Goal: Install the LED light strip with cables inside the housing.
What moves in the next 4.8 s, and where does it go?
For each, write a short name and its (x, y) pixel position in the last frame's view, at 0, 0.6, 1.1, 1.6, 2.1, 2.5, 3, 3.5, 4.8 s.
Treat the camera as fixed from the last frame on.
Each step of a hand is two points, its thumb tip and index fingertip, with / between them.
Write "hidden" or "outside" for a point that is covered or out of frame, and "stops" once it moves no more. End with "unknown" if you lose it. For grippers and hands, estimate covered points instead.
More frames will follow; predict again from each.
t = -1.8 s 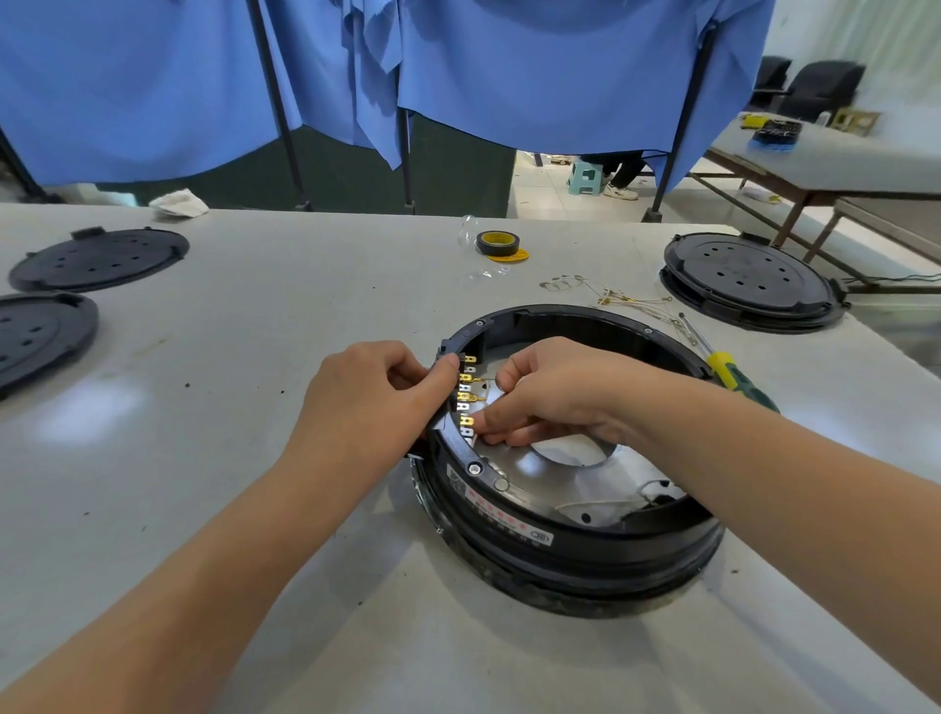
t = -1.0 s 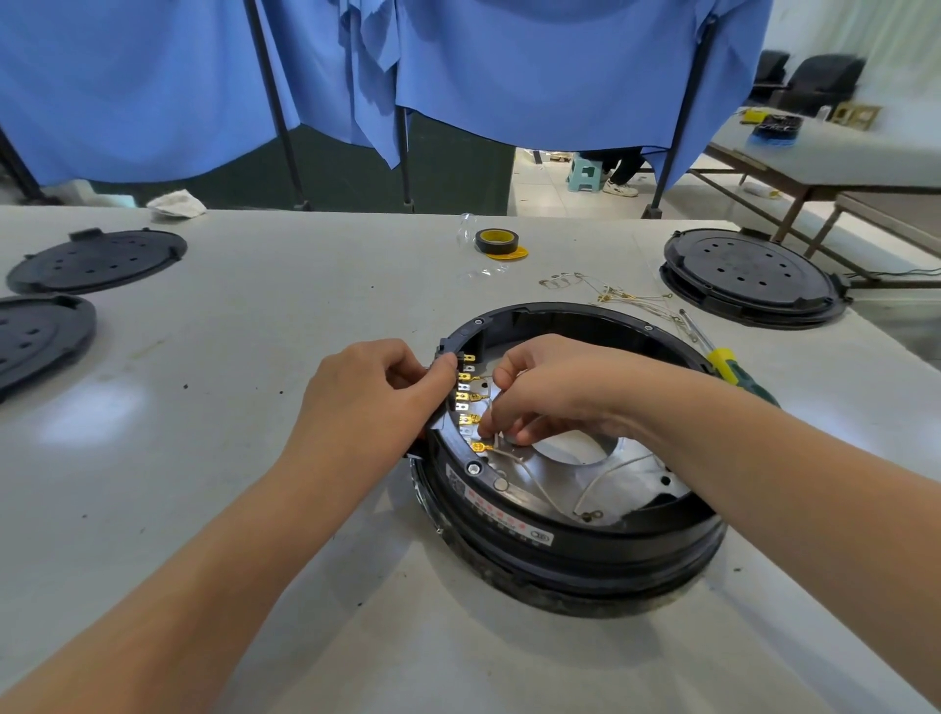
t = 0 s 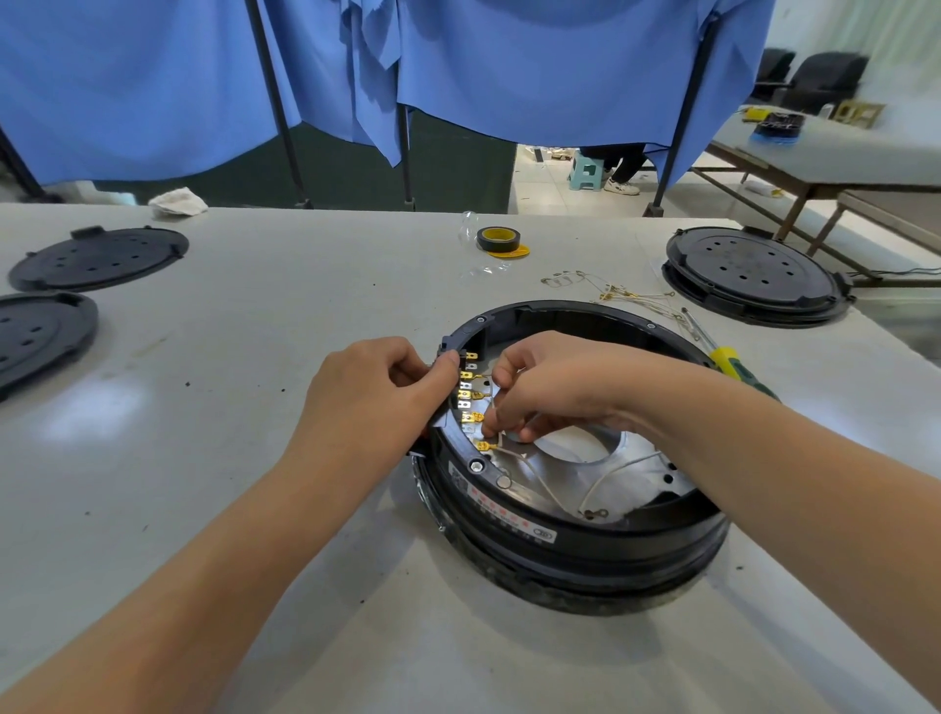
left hand: (454, 345)/(428, 394) (455, 345)/(431, 394) (456, 347)/(406, 395) (458, 365)/(410, 407) (462, 363)/(413, 405) (465, 363)/(417, 406) (464, 366)/(416, 411) (460, 366)/(409, 408) (460, 362)/(404, 426)
right hand: (488, 429)/(501, 391) (487, 421)/(497, 388) (483, 419)/(503, 387) (489, 418)/(511, 386) (483, 417)/(511, 377) (479, 419)/(510, 388) (475, 413)/(505, 391) (478, 440)/(507, 403) (470, 434)/(481, 441)

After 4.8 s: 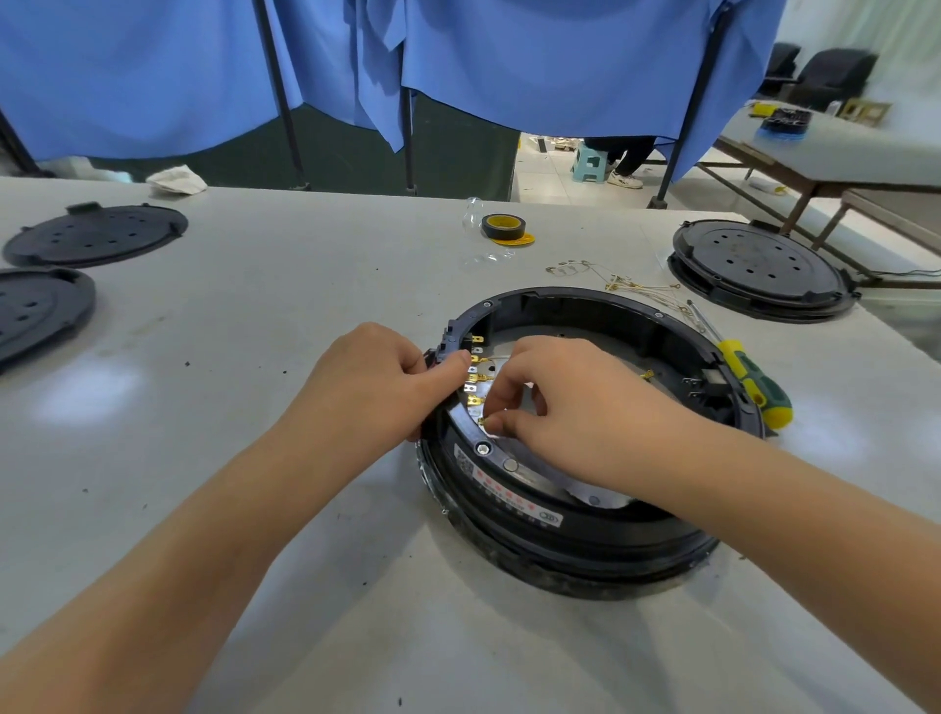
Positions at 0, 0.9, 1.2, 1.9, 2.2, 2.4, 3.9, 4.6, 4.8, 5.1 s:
left hand: (467, 347)/(408, 410) (470, 347)/(413, 426) (468, 346)/(413, 428) (468, 347)/(409, 423) (468, 346)/(411, 417) (465, 348)/(406, 400) (423, 369)/(445, 371) (421, 369)/(444, 372) (421, 370)/(448, 372) (419, 351)/(447, 348)
right hand: (475, 419)/(486, 427) (484, 422)/(495, 427) (481, 418)/(481, 426) (476, 415)/(473, 429) (476, 417)/(480, 429) (479, 408)/(486, 410) (479, 372)/(476, 384) (477, 378)/(478, 387) (477, 374)/(477, 386) (500, 364)/(491, 364)

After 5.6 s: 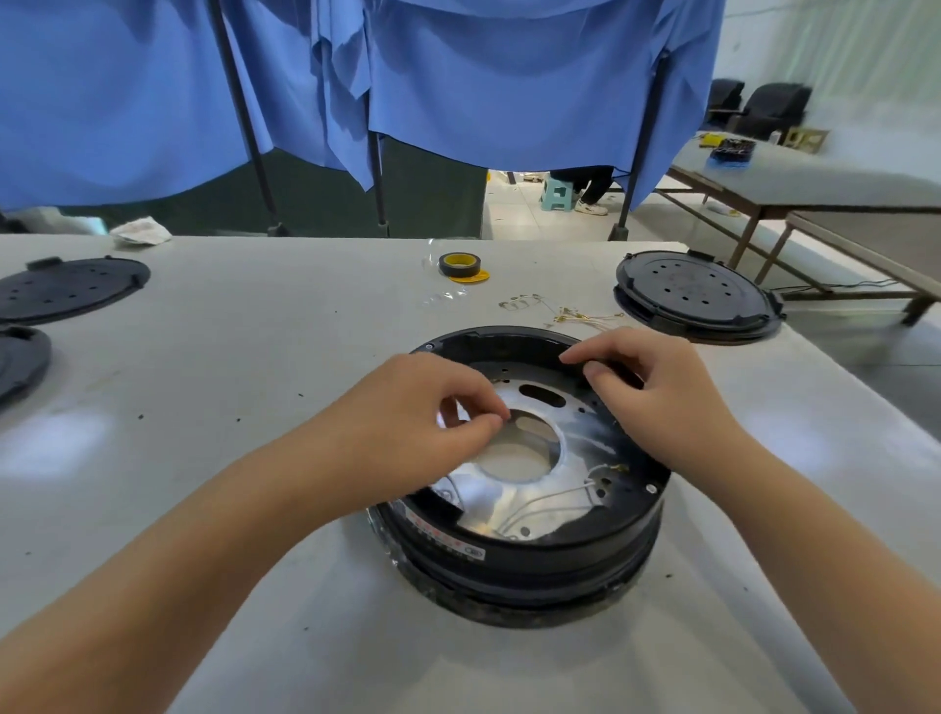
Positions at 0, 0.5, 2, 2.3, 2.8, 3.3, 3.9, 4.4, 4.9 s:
white wire harness with several brass connectors: (531, 299) (531, 299) (531, 299) (531, 299) (531, 299) (531, 299) (531, 299) (548, 256) (472, 303)
short white wire with brass terminal: (600, 468) (606, 476) (611, 423) (611, 421) (613, 419) (586, 434) stops
left hand: (500, 414)/(516, 423) (613, 462)/(609, 461) (608, 412)/(610, 422) (606, 411)/(604, 420) (620, 418)/(608, 423) (466, 334)/(464, 324) (447, 327)/(465, 323) (449, 328)/(466, 322) (449, 263)/(461, 291)
right hand: (594, 363)/(561, 355) (631, 373)/(611, 343) (625, 378)/(602, 344) (630, 376)/(605, 340) (630, 377)/(605, 344) (608, 339)/(591, 333) (578, 311)/(551, 312) (574, 270)/(571, 259) (528, 305)/(519, 282)

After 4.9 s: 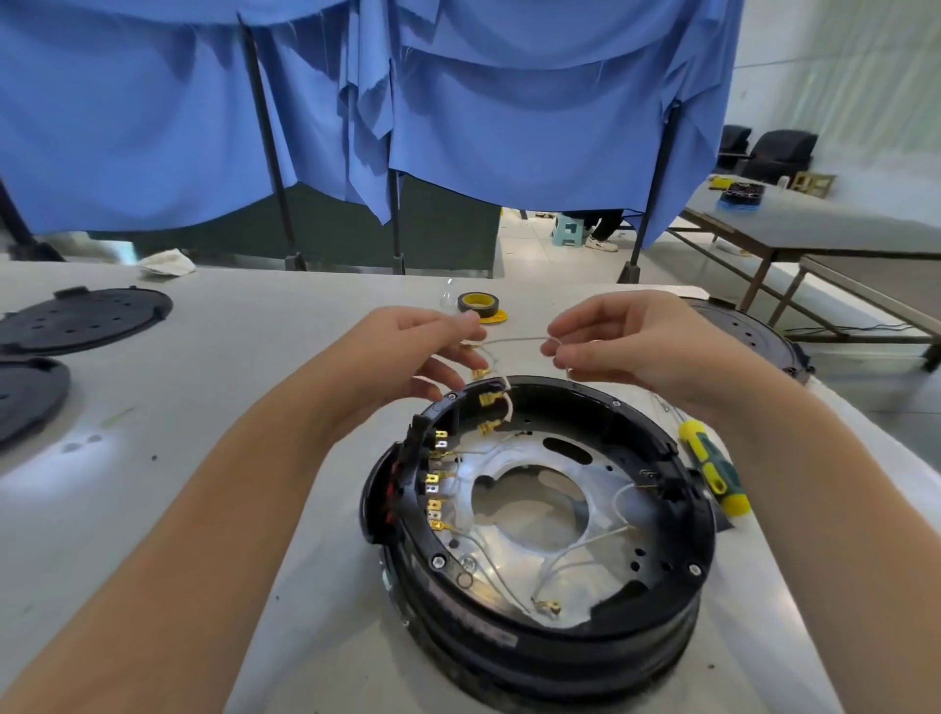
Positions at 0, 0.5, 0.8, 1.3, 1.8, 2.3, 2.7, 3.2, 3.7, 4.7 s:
white wire harness with several brass connectors: (497, 353) (505, 422) (507, 431) (492, 468) (473, 480) (474, 478) (484, 476) (480, 467) (475, 479) (469, 472)
left hand: (477, 316)/(488, 343) (500, 392)/(500, 397) (477, 386)/(479, 393) (437, 417)/(432, 414) (427, 421)/(424, 418) stops
right hand: (557, 362)/(548, 337) (494, 390)/(491, 373) (501, 404)/(490, 403) (478, 435)/(477, 444) (449, 444)/(451, 438) (451, 440)/(452, 444) (465, 436)/(463, 442) (464, 436)/(463, 440) (461, 450)/(459, 456) (453, 438)/(450, 448)

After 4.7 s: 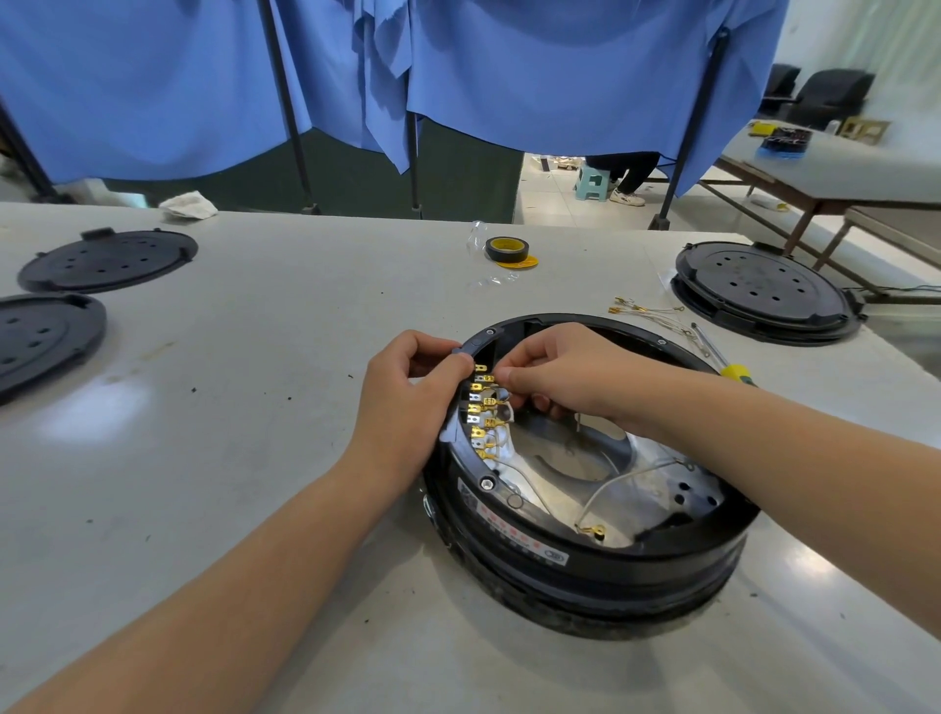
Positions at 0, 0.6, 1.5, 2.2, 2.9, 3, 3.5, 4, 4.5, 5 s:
white wire harness with several brass connectors: (507, 409) (505, 409) (502, 422) (502, 422) (501, 423) (502, 423) (502, 422) (501, 423) (502, 426) (502, 433)
right hand: (492, 374)/(490, 383) (484, 371)/(486, 381) (492, 400)/(483, 408) (489, 398)/(485, 404) (480, 398)/(477, 403) (481, 399)/(478, 402) (484, 394)/(473, 397) (479, 394)/(472, 403) (494, 401)/(492, 404) (503, 419)/(486, 424)

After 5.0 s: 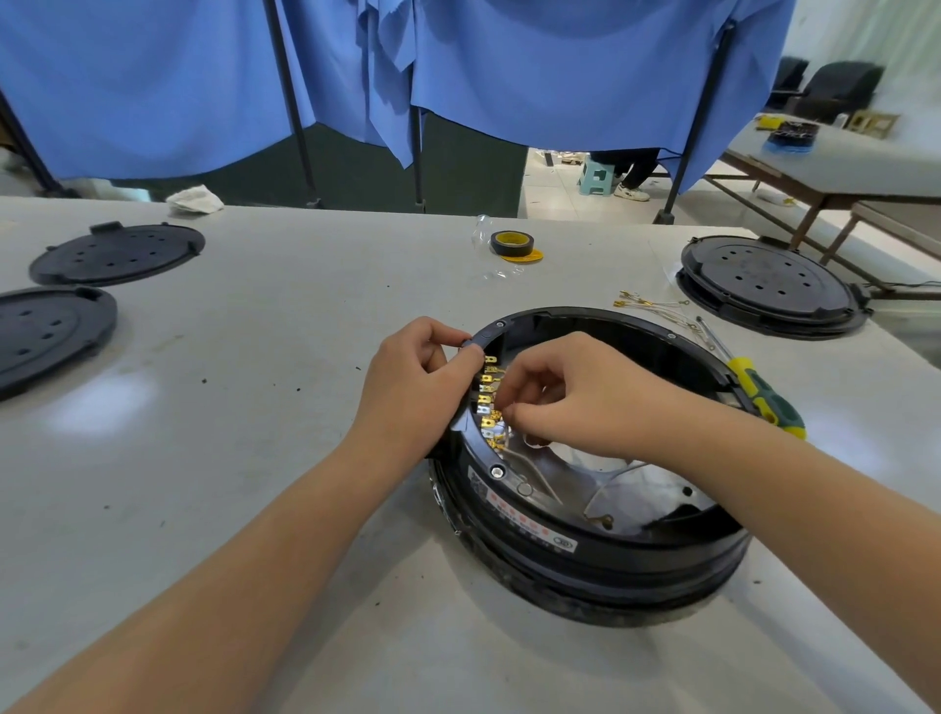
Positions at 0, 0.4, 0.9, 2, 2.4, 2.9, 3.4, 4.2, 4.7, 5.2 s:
left hand: (475, 344)/(472, 346) (475, 344)/(472, 346) (473, 345)/(472, 345) (482, 340)/(477, 350) (477, 338)/(474, 321) (475, 339)/(480, 326) stops
right hand: (510, 409)/(493, 414) (515, 407)/(498, 413) (509, 408)/(500, 412) (493, 414)/(495, 418) (491, 409)/(503, 422) (488, 407)/(499, 421) (488, 407)/(496, 417) (488, 407)/(495, 419) (484, 407)/(496, 401) (481, 442)/(488, 443)

